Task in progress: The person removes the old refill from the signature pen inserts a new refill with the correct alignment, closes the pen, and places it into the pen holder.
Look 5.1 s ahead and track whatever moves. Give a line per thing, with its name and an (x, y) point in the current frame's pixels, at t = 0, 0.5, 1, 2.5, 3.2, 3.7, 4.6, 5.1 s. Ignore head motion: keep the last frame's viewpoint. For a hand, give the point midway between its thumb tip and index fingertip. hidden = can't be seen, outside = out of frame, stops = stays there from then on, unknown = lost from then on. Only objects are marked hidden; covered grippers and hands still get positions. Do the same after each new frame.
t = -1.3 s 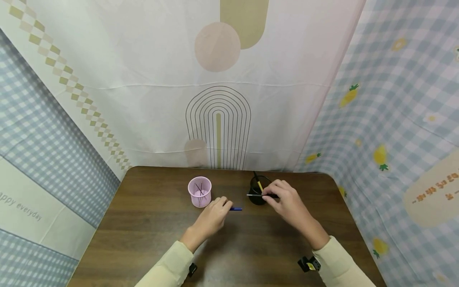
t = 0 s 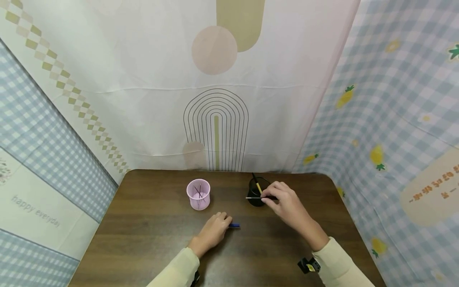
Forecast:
left hand: (230, 223) (228, 226) (228, 226) (245, 193) (247, 195) (246, 194) (242, 195) (238, 196)

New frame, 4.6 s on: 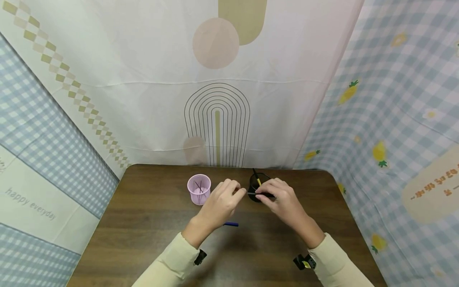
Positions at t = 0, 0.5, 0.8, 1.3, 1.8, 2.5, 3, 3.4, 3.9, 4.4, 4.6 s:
thin pen refill: (250, 193) (249, 193) (247, 193) (245, 194) (243, 194) (240, 193) (238, 192) (236, 194) (236, 200) (235, 204) (234, 207)
left hand: (243, 191) (239, 192) (237, 191) (235, 192) (231, 192) (226, 192) (222, 191) (222, 193) (223, 199) (224, 204) (223, 206)

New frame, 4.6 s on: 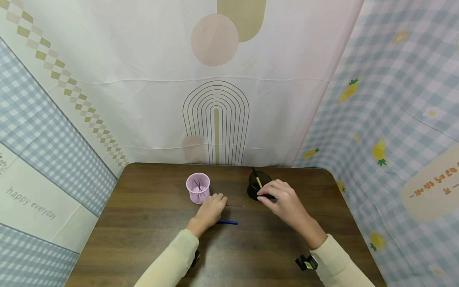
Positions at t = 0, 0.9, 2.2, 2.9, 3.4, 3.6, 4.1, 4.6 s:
left hand: (223, 205) (224, 207) (225, 207) (223, 201) (222, 199) (220, 198) (214, 194) (207, 186)

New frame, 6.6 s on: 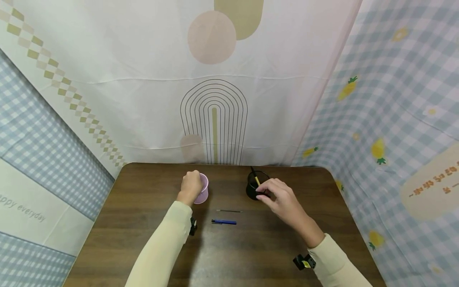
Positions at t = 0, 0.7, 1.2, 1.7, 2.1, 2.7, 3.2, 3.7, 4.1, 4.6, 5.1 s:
thin pen refill: hidden hidden hidden hidden hidden hidden (201, 177) (202, 174) (205, 173) (210, 173) (216, 176)
left hand: (201, 181) (202, 180) (202, 181) (201, 181) (199, 181) (201, 182) (201, 178) (203, 176) (207, 175) (213, 174) (219, 177)

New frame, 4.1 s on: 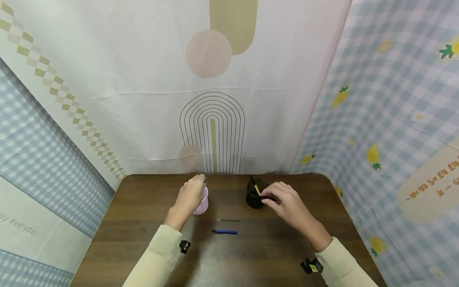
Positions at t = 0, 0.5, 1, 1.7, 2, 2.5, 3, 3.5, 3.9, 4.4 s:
thin pen refill: (204, 181) (210, 181) (216, 184) (228, 189) (233, 190) (242, 192) (246, 194) (248, 196) stops
left hand: (207, 184) (212, 182) (219, 184) (229, 188) (232, 188) (236, 190) (241, 192) (243, 193) stops

